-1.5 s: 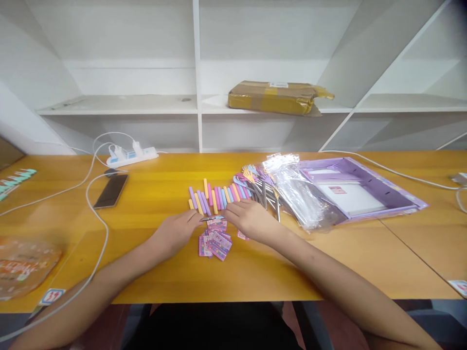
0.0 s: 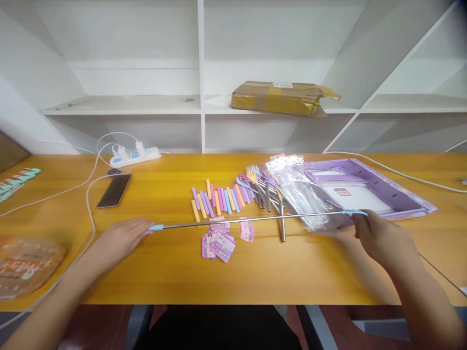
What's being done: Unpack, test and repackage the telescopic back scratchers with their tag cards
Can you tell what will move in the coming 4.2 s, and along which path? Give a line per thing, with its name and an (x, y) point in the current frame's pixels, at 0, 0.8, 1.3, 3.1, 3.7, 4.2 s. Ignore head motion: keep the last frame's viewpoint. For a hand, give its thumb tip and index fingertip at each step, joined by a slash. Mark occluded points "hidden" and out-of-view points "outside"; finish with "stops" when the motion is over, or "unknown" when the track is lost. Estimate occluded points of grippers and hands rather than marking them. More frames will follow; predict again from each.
blue telescopic back scratcher: (255, 219) (220, 229) (221, 227) (274, 225) (262, 220) (225, 211)
left hand: (151, 233)/(151, 230) (201, 235)/(201, 231) (199, 228)/(198, 230) (143, 222)/(131, 226) (152, 225)/(142, 226) (200, 216)/(194, 219)
right hand: (355, 218)/(355, 222) (241, 229)/(243, 230) (237, 230)/(236, 230) unknown

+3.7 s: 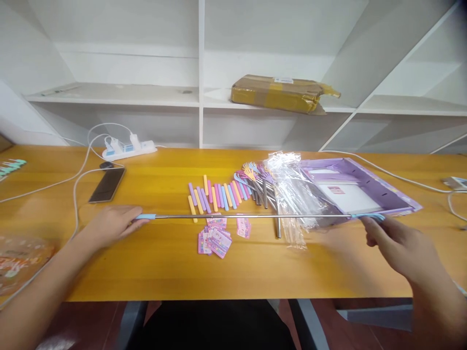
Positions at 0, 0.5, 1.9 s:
blue telescopic back scratcher: (259, 216) (222, 207) (205, 235)
clear plastic packaging sleeve: (292, 220) (292, 220) (218, 226)
left hand: (146, 221)/(135, 222) (197, 212)/(190, 214) (216, 240)/(219, 240)
right hand: (363, 221)/(373, 234) (256, 198)/(258, 208) (234, 208)/(233, 204)

